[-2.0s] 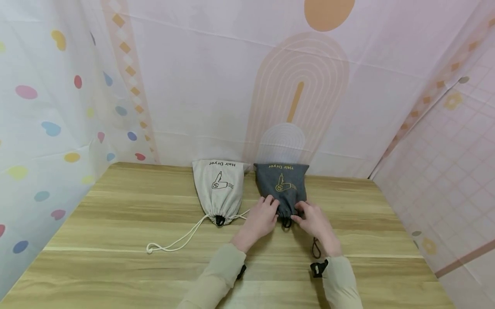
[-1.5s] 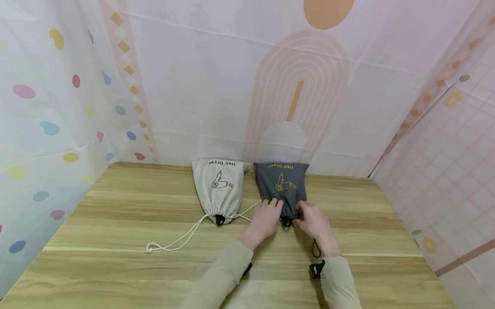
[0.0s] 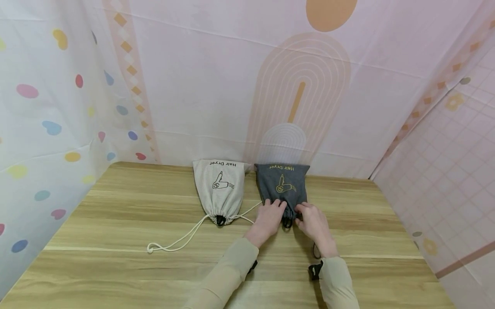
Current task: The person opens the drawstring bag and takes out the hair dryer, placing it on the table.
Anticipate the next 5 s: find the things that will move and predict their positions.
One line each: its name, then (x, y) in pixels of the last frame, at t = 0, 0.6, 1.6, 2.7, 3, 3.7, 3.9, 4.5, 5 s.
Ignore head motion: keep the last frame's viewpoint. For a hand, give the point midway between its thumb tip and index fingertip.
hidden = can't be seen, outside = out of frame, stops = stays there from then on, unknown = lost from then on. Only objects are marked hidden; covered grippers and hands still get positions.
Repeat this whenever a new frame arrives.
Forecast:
left hand: (270, 211) (272, 210) (267, 210) (266, 207) (264, 206) (258, 207) stops
right hand: (284, 215) (285, 215) (286, 216) (292, 212) (293, 212) (299, 212) (301, 212) (304, 214) (304, 214)

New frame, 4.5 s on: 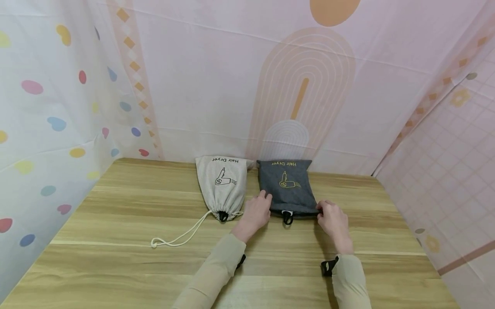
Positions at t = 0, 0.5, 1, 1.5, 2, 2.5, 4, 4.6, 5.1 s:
dark gray drawstring bag: (287, 187) (287, 187) (287, 187) (287, 186) (287, 186) (288, 186) (288, 190) (289, 193) (291, 197)
white hair dryer with black cord: (288, 214) (288, 214) (288, 214) (288, 214) (288, 214) (288, 214) (295, 221) (307, 223) (314, 219)
left hand: (258, 204) (259, 204) (258, 204) (259, 207) (261, 208) (260, 209) (268, 215) (269, 214) (265, 206)
right hand: (306, 210) (307, 211) (306, 211) (296, 217) (284, 218) (278, 211) (285, 211) (294, 218) (301, 218)

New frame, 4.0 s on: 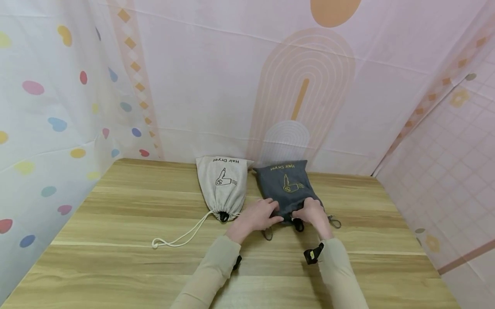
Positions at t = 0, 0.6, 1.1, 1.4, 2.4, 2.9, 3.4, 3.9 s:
dark gray drawstring bag: (288, 190) (290, 193) (292, 197) (289, 199) (291, 203) stops
white hair dryer with black cord: (296, 221) (308, 223) (315, 219) (317, 218) (321, 216) stops
left hand: (268, 215) (270, 214) (266, 206) (263, 203) (260, 206) (261, 208) (250, 203) (245, 199)
right hand: (286, 212) (294, 218) (302, 218) (304, 218) (305, 217) stops

